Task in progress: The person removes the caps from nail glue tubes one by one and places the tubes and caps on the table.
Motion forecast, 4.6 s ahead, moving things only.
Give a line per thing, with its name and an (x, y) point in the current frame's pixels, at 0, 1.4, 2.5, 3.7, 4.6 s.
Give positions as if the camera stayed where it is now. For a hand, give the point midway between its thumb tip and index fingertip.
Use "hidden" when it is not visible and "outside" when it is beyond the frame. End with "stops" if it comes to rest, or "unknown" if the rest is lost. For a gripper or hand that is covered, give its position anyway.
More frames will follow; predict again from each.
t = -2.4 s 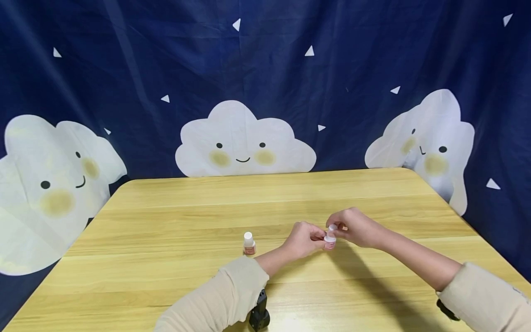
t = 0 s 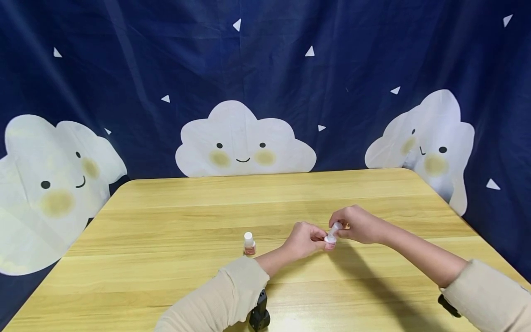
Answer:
white glue cap with brush: (335, 229) (346, 231) (354, 234) (350, 234) (349, 238)
right hand: (334, 234) (343, 235) (348, 238) stops

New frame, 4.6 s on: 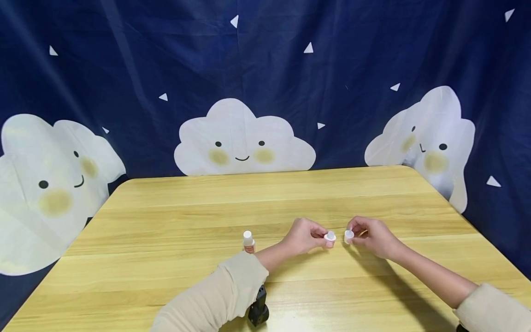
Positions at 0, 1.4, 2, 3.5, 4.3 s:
left hand: (331, 242) (320, 221) (293, 213) (248, 237) (248, 248)
right hand: (347, 239) (347, 240) (342, 217) (292, 222) (266, 228)

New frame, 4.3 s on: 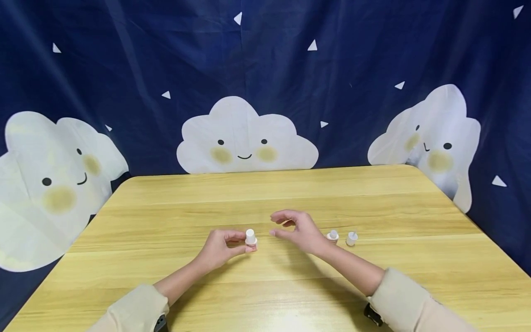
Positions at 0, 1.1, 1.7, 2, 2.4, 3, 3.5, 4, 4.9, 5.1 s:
right hand: (269, 226) (249, 234) (245, 237) stops

